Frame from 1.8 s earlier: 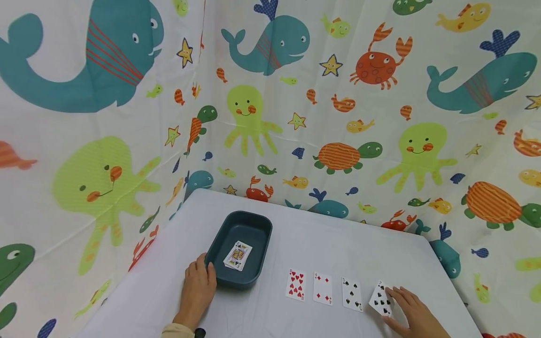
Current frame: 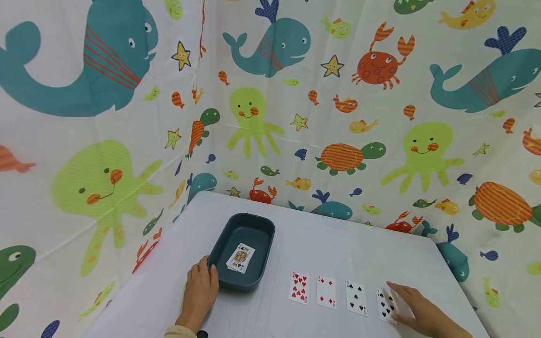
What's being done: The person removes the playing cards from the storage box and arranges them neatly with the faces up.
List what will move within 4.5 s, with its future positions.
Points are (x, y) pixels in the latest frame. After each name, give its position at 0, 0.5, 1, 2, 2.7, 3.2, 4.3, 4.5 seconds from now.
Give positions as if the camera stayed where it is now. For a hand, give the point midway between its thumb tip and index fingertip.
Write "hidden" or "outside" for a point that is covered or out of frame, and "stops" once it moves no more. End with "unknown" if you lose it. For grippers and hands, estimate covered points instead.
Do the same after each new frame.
right hand: (383, 305) (366, 288) (326, 272) (287, 263) (259, 259) (245, 258) (227, 262) (228, 263)

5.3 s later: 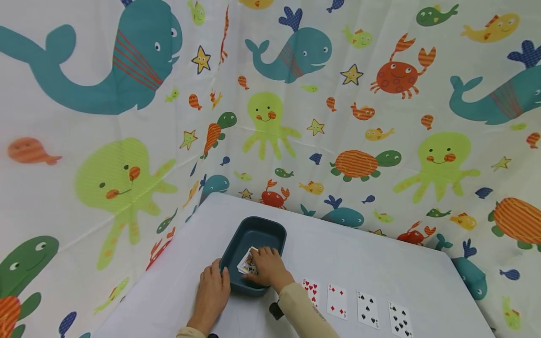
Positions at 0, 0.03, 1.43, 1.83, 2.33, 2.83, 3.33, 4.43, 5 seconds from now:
black king card: (250, 262) (250, 262) (249, 266) (249, 262) (253, 257) (257, 255) (270, 256) (320, 276) (345, 284)
left hand: (217, 266) (217, 266) (214, 273) (214, 273) (213, 272) (213, 273) (213, 273) (213, 285) (214, 285)
right hand: (242, 266) (242, 266) (244, 271) (244, 267) (247, 262) (252, 260) (265, 262) (314, 282) (339, 289)

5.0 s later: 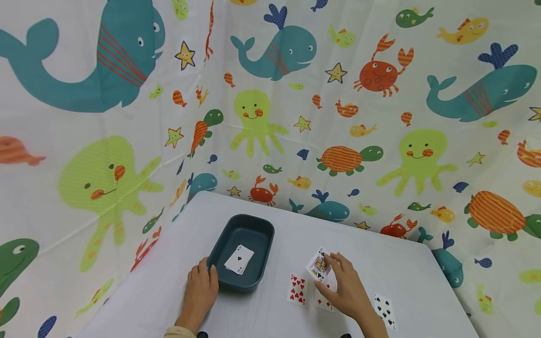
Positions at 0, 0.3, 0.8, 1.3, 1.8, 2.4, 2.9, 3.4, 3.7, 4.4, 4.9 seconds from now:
black king card: (320, 266) (329, 269) (345, 274) (365, 286) (380, 293) (404, 308) (413, 317) stops
right hand: (315, 270) (323, 274) (341, 281) (360, 293) (375, 302) (401, 316) (409, 325) (409, 325) (409, 324) (391, 302) (356, 282)

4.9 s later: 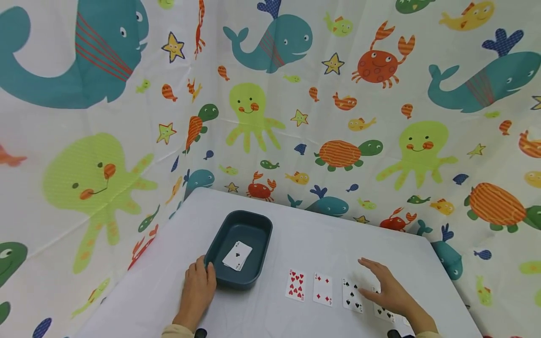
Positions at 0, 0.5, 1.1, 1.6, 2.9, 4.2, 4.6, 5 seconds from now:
right hand: (354, 277) (337, 273) (319, 267) (310, 263) (269, 251) (227, 252) (226, 255) (227, 258)

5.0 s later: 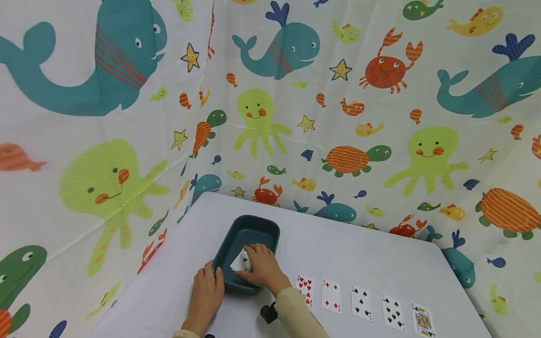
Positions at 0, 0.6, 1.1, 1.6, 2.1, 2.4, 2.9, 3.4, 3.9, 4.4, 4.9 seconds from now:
ace of clubs card: (244, 261) (243, 261) (243, 259) (243, 258) (243, 255) (243, 252) (247, 250) (254, 248) (270, 250) (284, 253) (301, 259)
right hand: (235, 261) (238, 264) (239, 264) (238, 263) (237, 262) (238, 258) (241, 256) (249, 253) (264, 255) (278, 258) (297, 263)

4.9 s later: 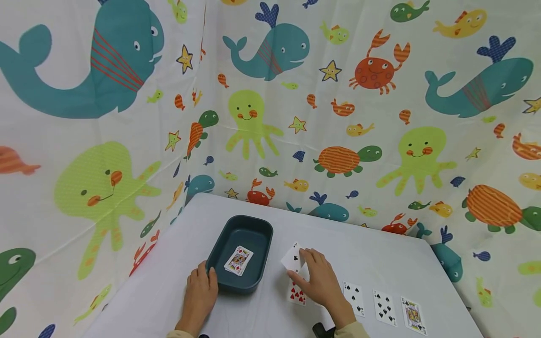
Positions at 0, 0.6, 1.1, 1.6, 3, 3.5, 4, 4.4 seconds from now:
ace of clubs card: (294, 258) (321, 266) (349, 274) (389, 293) hidden hidden hidden (442, 327)
right hand: (290, 263) (316, 271) (345, 280) (385, 301) unknown

